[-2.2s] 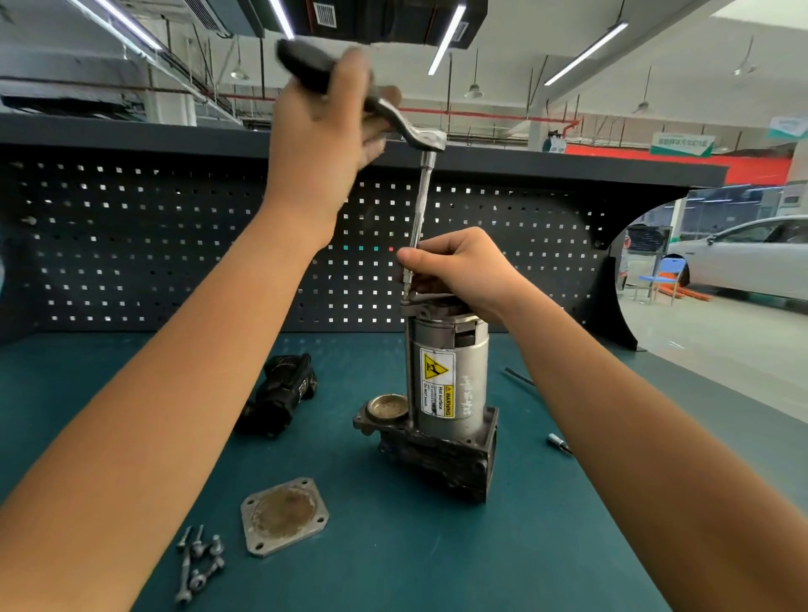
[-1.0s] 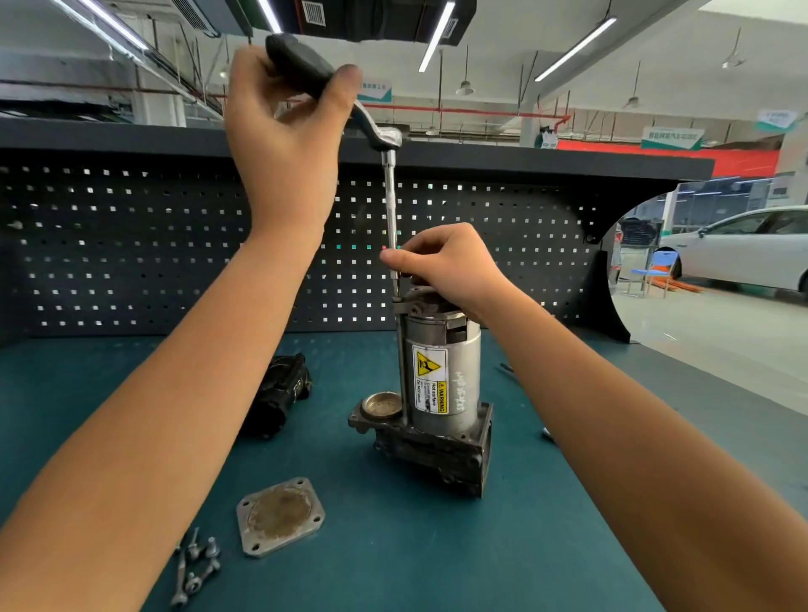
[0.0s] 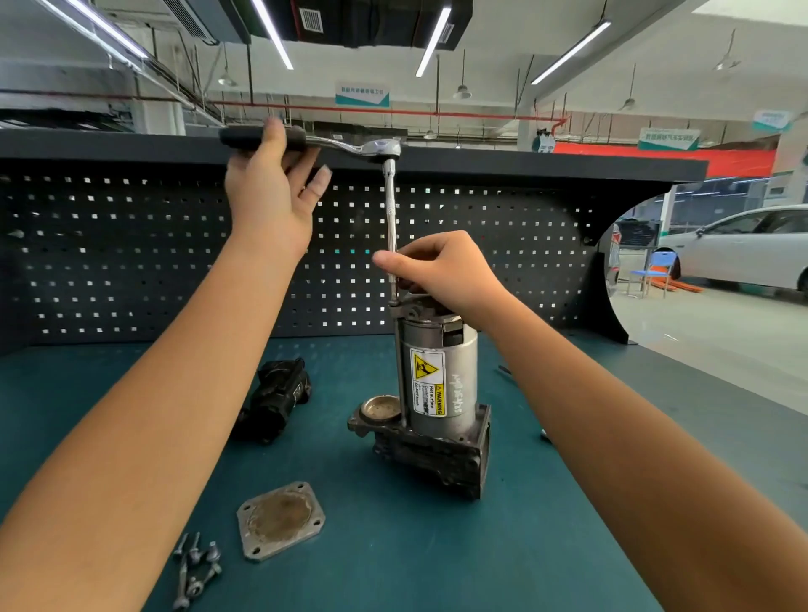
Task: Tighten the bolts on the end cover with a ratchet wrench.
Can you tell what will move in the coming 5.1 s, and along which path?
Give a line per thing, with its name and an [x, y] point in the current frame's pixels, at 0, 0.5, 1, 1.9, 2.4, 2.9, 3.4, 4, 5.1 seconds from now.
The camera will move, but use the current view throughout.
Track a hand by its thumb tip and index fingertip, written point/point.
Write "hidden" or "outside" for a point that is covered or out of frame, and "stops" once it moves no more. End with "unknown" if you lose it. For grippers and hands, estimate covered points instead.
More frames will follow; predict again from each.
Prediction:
ratchet wrench with black handle and extension bar: [341, 146] [345, 138] [342, 136] [348, 135] [340, 136] [310, 141] [324, 355] [457, 545] [449, 542]
left hand: [283, 126]/[282, 125] [281, 111]/[288, 112] [273, 116]/[289, 118] [269, 114]/[291, 113] [258, 120]/[285, 114] [252, 127]/[263, 126] [322, 324]/[318, 290] [406, 606]/[457, 591] [404, 327]/[465, 286]
right hand: [373, 256]/[385, 271] [375, 261]/[382, 276] [376, 261]/[382, 278] [378, 261]/[381, 276] [375, 262]/[377, 280] [371, 314]/[398, 319] [370, 301]/[393, 304] [396, 324]/[471, 243] [399, 349]/[442, 304]

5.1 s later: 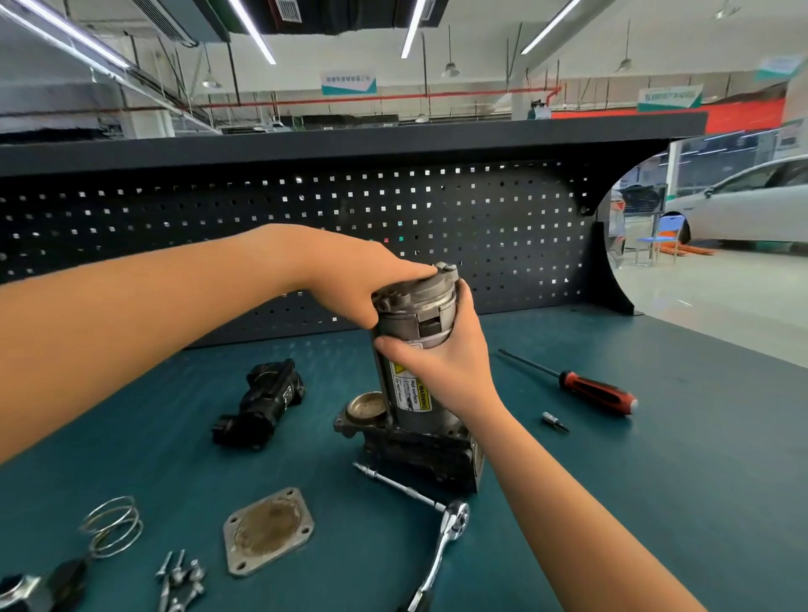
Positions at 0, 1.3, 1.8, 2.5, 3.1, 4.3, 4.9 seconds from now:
left hand: [380, 318]/[445, 269] [464, 295]/[418, 298] [463, 321]/[434, 286] [367, 302]/[382, 284] [375, 284]/[389, 277] [404, 273]/[392, 290] [394, 300]/[408, 271]
right hand: [376, 343]/[421, 290] [382, 356]/[456, 277] [387, 378]/[431, 330] [421, 388]/[423, 343] [399, 364]/[423, 303] [403, 366]/[422, 306] [405, 367]/[419, 318]

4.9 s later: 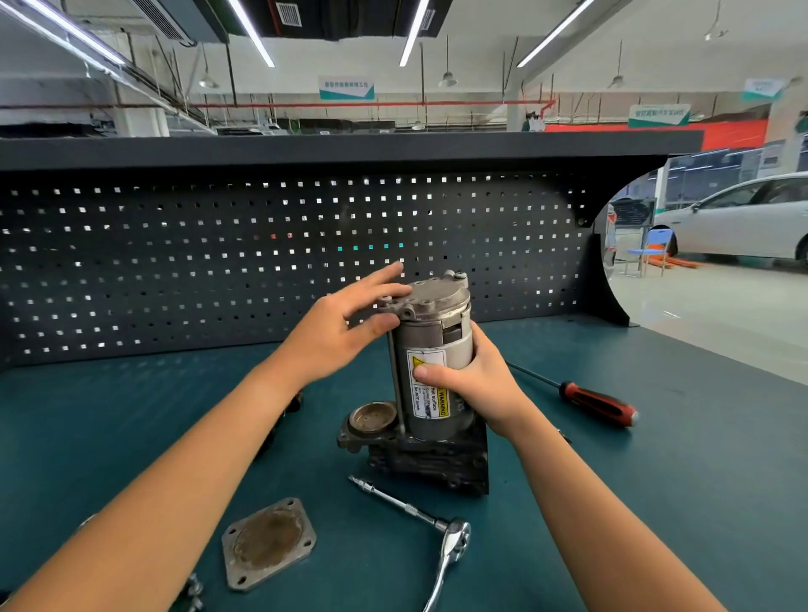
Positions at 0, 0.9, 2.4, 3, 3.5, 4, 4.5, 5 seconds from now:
left hand: [404, 310]/[417, 281] [410, 303]/[415, 274] [383, 289]/[403, 315] [380, 289]/[393, 319] [381, 291]/[392, 321] [378, 288]/[393, 317] [377, 289]/[392, 314] [397, 278]/[437, 297]
right hand: [412, 377]/[423, 328] [430, 380]/[427, 338] [431, 327]/[428, 278] [430, 320]/[444, 285] [445, 325]/[450, 287] [435, 306]/[445, 285] [422, 339]/[460, 263] [410, 367]/[446, 265]

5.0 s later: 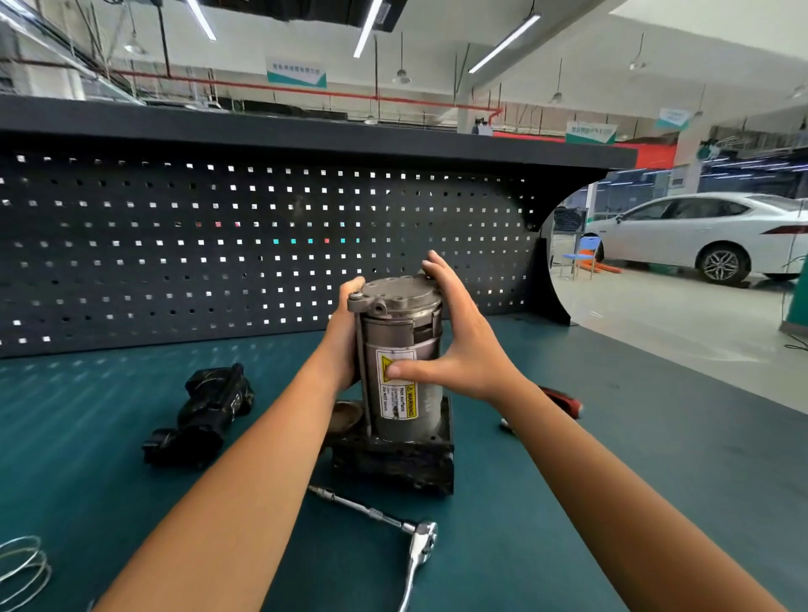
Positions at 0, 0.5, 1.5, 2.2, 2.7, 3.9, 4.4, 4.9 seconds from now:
ratchet wrench with black handle and extension bar: [414, 562] [414, 562] [414, 562] [414, 562] [365, 552] [301, 548] [204, 407] [168, 304]
left hand: [362, 274]/[403, 295] [378, 283]/[415, 311] [371, 283]/[407, 298] [379, 589]/[364, 515] [314, 513]/[336, 513] [326, 555]/[330, 574] [263, 379]/[277, 382] [219, 282]/[230, 255]
right hand: [379, 368]/[415, 264] [380, 362]/[420, 270] [377, 339]/[458, 268] [356, 196]/[344, 249] [367, 224]/[364, 243] [343, 224]/[350, 251] [351, 196]/[354, 241] [353, 215]/[361, 236]

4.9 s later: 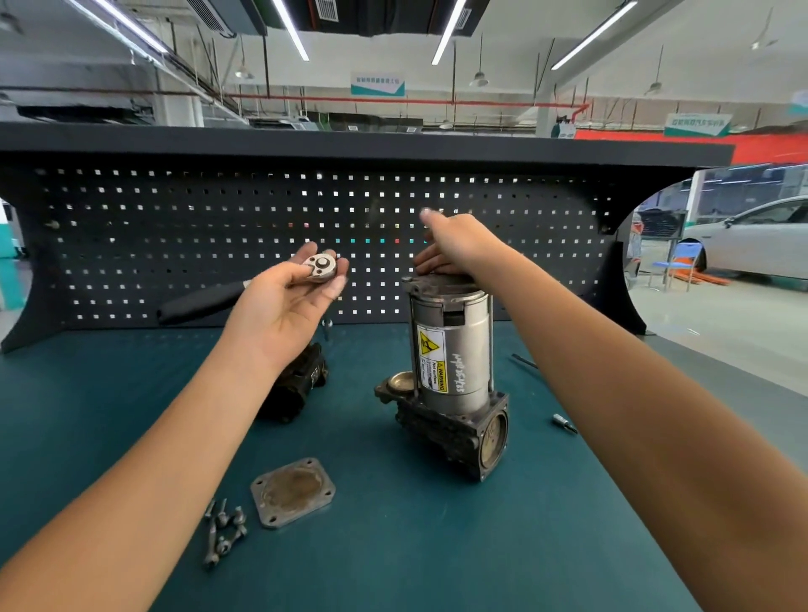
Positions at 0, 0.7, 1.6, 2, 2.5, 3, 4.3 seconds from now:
ratchet wrench with black handle and extension bar: [275, 283] [284, 137] [319, 146] [347, 134] [355, 143] [380, 136] [364, 132]
left hand: [312, 266]/[321, 246] [324, 115]/[330, 97] [338, 118]/[357, 117] [363, 114]/[382, 115] [372, 144]/[380, 142] [391, 146]/[405, 144] [328, 107]/[349, 113]
right hand: [419, 215]/[425, 234] [415, 241]/[406, 253] [397, 255]/[389, 257] [389, 260]/[391, 253] [385, 259]/[395, 259] [391, 245]/[386, 241] [390, 248]/[390, 252]

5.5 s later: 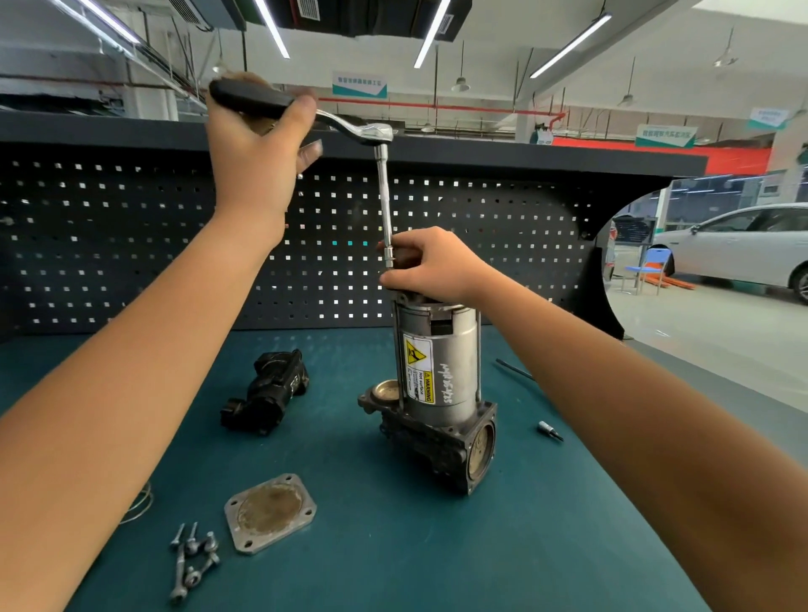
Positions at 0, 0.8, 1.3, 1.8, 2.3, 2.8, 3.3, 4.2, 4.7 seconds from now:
ratchet wrench with black handle and extension bar: [336, 122] [325, 127] [324, 132] [349, 123] [362, 117] [346, 125] [345, 121] [366, 109] [345, 122]
left hand: [306, 96]/[272, 90] [292, 107]/[258, 94] [282, 114]/[265, 106] [318, 98]/[301, 83] [340, 90]/[331, 76] [286, 94]/[302, 93] [288, 79]/[300, 82] [375, 63]/[370, 76] [289, 81]/[305, 82]
right hand: [384, 276]/[386, 263] [378, 298]/[397, 281] [379, 228]/[378, 246] [381, 233]/[379, 249] [386, 230]/[378, 236] [389, 228]/[375, 234] [386, 239]/[371, 237] [381, 251]/[379, 241] [383, 251]/[374, 241]

